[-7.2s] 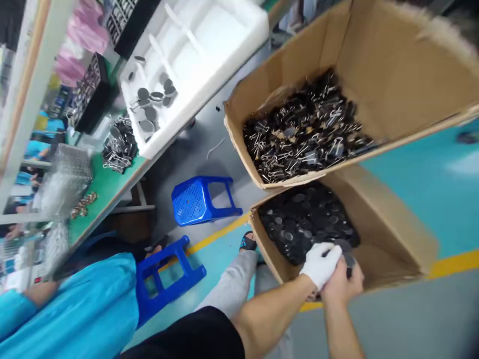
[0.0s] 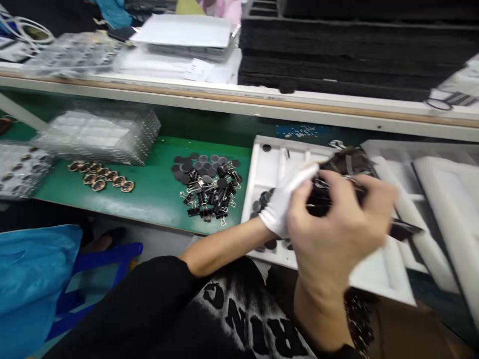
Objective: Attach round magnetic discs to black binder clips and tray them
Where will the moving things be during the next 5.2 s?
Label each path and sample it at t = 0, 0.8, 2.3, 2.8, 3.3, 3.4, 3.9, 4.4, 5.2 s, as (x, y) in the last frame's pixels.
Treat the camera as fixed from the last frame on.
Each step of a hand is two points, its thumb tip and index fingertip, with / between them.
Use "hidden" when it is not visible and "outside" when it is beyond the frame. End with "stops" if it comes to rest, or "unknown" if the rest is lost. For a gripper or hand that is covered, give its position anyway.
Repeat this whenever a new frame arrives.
handful of black binder clips: (341, 189) (216, 181) (212, 191) stops
left hand: (305, 174)/(314, 167) (212, 168)/(218, 174) unknown
right hand: (306, 183)/(313, 171) (218, 182)/(222, 170) (252, 251)/(258, 242) (239, 247)/(237, 239) (224, 241)/(225, 235) (227, 237)/(228, 233) (230, 251)/(226, 251) (231, 244)/(225, 242) (210, 257)/(206, 256)

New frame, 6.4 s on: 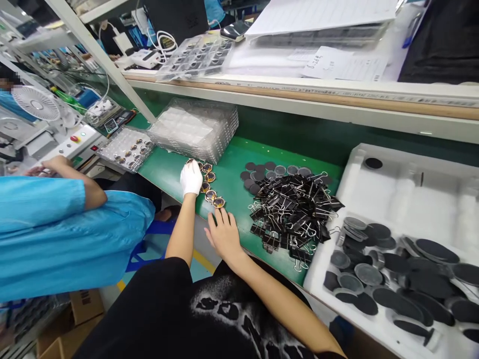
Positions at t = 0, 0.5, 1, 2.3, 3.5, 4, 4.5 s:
group of rose-gold watch cases: (207, 183) (222, 183) (215, 172) stops
rose-gold watch case: hidden hidden (242, 190) (394, 276) (385, 252) (393, 264) (373, 258)
black round disc: hidden hidden hidden (367, 229) (388, 257) (396, 266) (375, 260)
black binder clip: hidden hidden hidden hidden hidden (326, 213) (357, 226)
left hand: (194, 166)/(198, 163) (211, 175)/(210, 168) (246, 198)/(240, 187) (367, 231)/(371, 221) (367, 261)/(364, 259) (322, 212)/(288, 202) (349, 211)/(310, 212)
right hand: (207, 228)/(209, 214) (225, 224)/(225, 213) (241, 247)/(241, 249) (414, 293)/(402, 272) (396, 270)/(395, 249) (399, 264)/(393, 257) (377, 259)/(378, 249)

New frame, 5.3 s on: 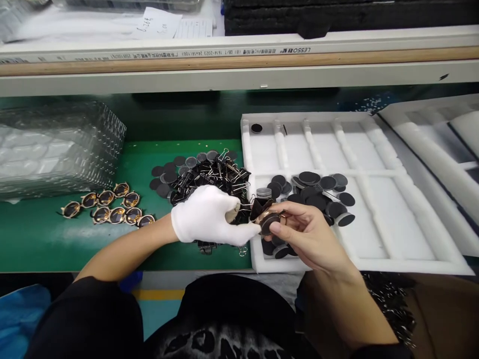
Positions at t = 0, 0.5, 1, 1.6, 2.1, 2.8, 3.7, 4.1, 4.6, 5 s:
rose-gold watch case: (270, 222) (287, 209) (287, 211) (336, 189) (289, 217) (275, 231) (291, 227) (274, 167) (258, 108) (242, 112)
black round disc: (270, 224) (287, 210) (286, 212) (288, 216) (290, 219) (276, 233) hidden hidden hidden hidden
black binder clip: (257, 209) (263, 206) (266, 208) (318, 204) (284, 240) (271, 247) (302, 225) (283, 169) (263, 111) (249, 111)
black binder clip: hidden hidden hidden (244, 194) (256, 189) (258, 216) (270, 229) (273, 211) (250, 109) (234, 114)
black round disc: (284, 129) (284, 129) (284, 129) (284, 129) (284, 129) (284, 129) (284, 129) (284, 129) (284, 123) (260, 128)
left hand: (252, 226)/(220, 220) (240, 212)/(215, 215) (251, 213)/(222, 224) (234, 191)/(225, 190) (245, 194)/(237, 196) (254, 230)/(224, 219) (259, 240)/(231, 234) (284, 211)/(271, 224) (247, 120)/(237, 128) (235, 119)/(230, 122)
right hand: (267, 225)/(266, 215) (287, 207)/(284, 199) (281, 210)/(282, 199) (331, 187)/(324, 190) (286, 217)/(278, 213) (270, 230)/(259, 228) (279, 239)/(278, 236) (285, 219)/(273, 221) (278, 132)/(278, 125) (253, 130)/(255, 126)

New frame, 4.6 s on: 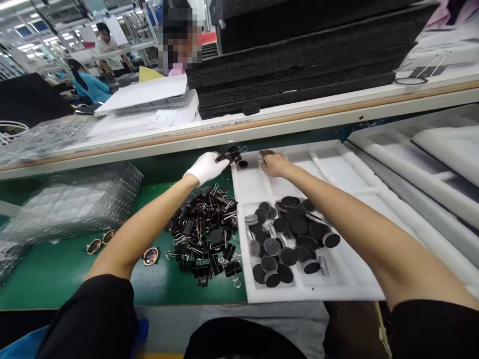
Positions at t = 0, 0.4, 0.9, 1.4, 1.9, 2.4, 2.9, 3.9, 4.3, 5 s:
rose-gold watch case: (233, 156) (224, 158) (244, 152) (247, 157) stops
black binder clip: (237, 157) (229, 157) (250, 152) (253, 157) stops
black binder clip: (228, 157) (219, 160) (239, 150) (242, 158) (242, 162) stops
rose-gold watch case: hidden hidden hidden hidden (150, 260) (154, 260) (160, 259) (232, 254) (240, 271) (247, 269)
black round disc: (242, 164) (242, 165) (243, 177) (243, 183) (253, 215) hidden hidden hidden hidden hidden
black round disc: (264, 160) (247, 164) (251, 176) hidden hidden hidden hidden hidden hidden hidden
black round disc: hidden hidden hidden hidden hidden hidden hidden (231, 262) (238, 276) (248, 274)
left hand: (228, 163)/(223, 169) (221, 163)/(219, 165) (242, 156)/(241, 151) (242, 160)/(238, 150) (142, 223)/(145, 212) (152, 258)/(139, 272) (153, 255)/(148, 263) (223, 258)/(232, 242) (227, 271)/(233, 248) (205, 225)/(202, 224)
right hand: (260, 167)/(260, 161) (241, 167)/(243, 163) (245, 182)/(247, 176) (242, 188)/(241, 182) (260, 215)/(253, 208) unknown

